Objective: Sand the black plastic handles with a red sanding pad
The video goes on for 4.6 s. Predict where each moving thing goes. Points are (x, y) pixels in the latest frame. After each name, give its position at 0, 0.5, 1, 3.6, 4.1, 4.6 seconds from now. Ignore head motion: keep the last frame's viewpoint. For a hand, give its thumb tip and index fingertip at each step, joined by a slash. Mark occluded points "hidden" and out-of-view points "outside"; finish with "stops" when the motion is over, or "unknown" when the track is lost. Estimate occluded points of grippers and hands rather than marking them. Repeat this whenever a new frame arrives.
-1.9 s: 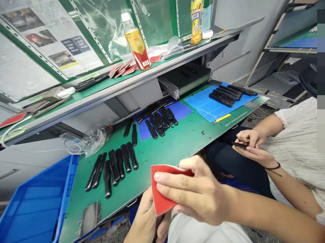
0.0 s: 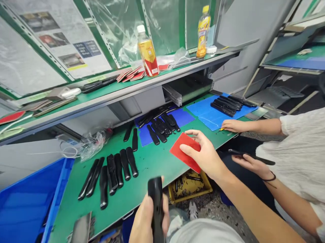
red sanding pad: (186, 151) (170, 182) (148, 234) hidden (193, 152) (206, 168)
black plastic handle: (156, 209) (156, 225) (149, 192) hidden hidden hidden
black plastic handle: (135, 139) (135, 139) (135, 139) (162, 167) (163, 171) (164, 177)
left hand: (152, 190)/(163, 184) (163, 187)/(165, 185) (149, 177)/(151, 167) (161, 160)/(168, 159) unknown
right hand: (179, 143)/(183, 133) (168, 204)/(158, 177) outside (176, 187)/(172, 178) (198, 141)/(183, 139) (209, 162)/(193, 148)

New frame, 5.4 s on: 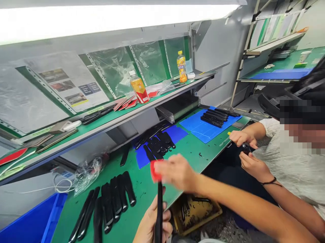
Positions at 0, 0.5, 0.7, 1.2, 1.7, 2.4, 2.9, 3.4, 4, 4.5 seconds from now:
red sanding pad: (157, 170) (183, 189) (186, 192) (178, 169) (180, 190) (185, 203) (175, 211) (171, 204) (167, 196) (172, 192)
black plastic handle: (159, 211) (136, 208) (138, 195) (138, 200) (139, 197) (139, 196) (149, 193) (143, 194) (142, 193) (137, 175)
left hand: (160, 207)/(161, 195) (130, 195)/(122, 199) (131, 189)/(127, 192) (130, 188)/(126, 197) (132, 187)/(123, 197) (126, 173)/(137, 162) (139, 172)/(150, 161) (134, 175)/(143, 164) (133, 175)/(141, 165) (142, 176)/(138, 172)
right hand: (163, 181)/(157, 175) (186, 173)/(176, 180) (185, 187)/(181, 182) (175, 177)/(178, 179) (179, 177)/(178, 180) (192, 201)/(171, 180) (179, 221)/(165, 199) (172, 230)/(153, 234) (175, 220)/(156, 202) (181, 198)/(170, 189)

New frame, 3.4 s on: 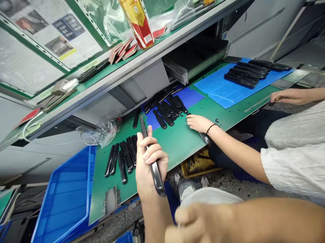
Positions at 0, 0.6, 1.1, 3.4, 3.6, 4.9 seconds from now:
red sanding pad: (190, 173) (184, 163) (187, 154) (160, 190) (164, 131) (175, 161)
black plastic handle: (152, 157) (150, 155) (148, 134) (127, 142) stops
black plastic handle: hidden (187, 130) (187, 130) (167, 152) (163, 160) (136, 159)
left hand: (141, 135)/(151, 124) (140, 135)/(148, 124) (154, 136)/(149, 133) (169, 143)/(169, 137) (165, 150)/(168, 144) (130, 151)/(128, 154)
right hand: (193, 207)/(165, 198) (196, 193)/(169, 168) (197, 161)/(184, 151) (169, 197)/(157, 176) (172, 137)/(165, 131) (172, 170)/(167, 150)

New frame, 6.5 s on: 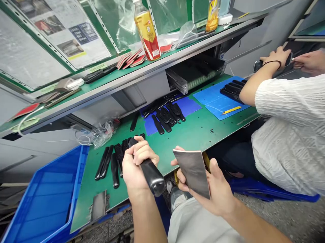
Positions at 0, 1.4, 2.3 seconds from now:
red sanding pad: (193, 172) outside (173, 181)
black plastic handle: (146, 166) (153, 162) hidden
left hand: (137, 147)/(133, 139) (144, 137)/(147, 134) unknown
right hand: (206, 158)/(179, 152) outside/(162, 241) (187, 177)/(190, 156)

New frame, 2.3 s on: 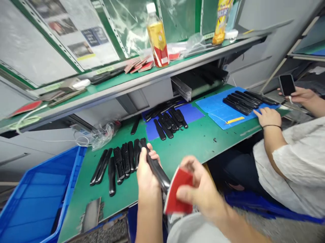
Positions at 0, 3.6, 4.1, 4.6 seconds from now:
red sanding pad: (179, 192) (215, 130) (208, 166) (200, 173)
right hand: (195, 189)/(196, 165) (209, 123)/(211, 120) (207, 178)/(198, 148) (277, 173)/(251, 164)

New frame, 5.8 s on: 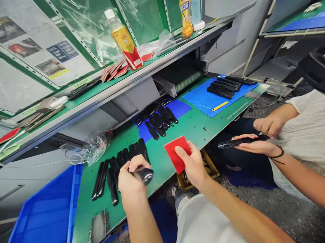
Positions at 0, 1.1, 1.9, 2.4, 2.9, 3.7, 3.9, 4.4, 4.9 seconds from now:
red sanding pad: (178, 153) (191, 139) (215, 183) (204, 173) (185, 191) (179, 148) (166, 120) (176, 146) (210, 156)
black plastic handle: (140, 173) (144, 180) (161, 168) (157, 169) (161, 174) (153, 174) (159, 171) (149, 152) (148, 152)
left hand: (132, 162)/(129, 169) (135, 153)/(131, 155) (151, 144)/(153, 148) (144, 142)/(154, 133) (151, 144)/(158, 138) (153, 164)/(147, 154) (162, 164)/(155, 156) (150, 145)/(148, 141) (153, 129)/(153, 127)
right hand: (170, 163)/(175, 162) (186, 139)/(191, 137) (235, 188)/(197, 161) (209, 203)/(194, 165) (193, 219)/(177, 193) (183, 153)/(175, 142) (165, 134)/(162, 125) (176, 144)/(176, 140) (228, 134)/(223, 135)

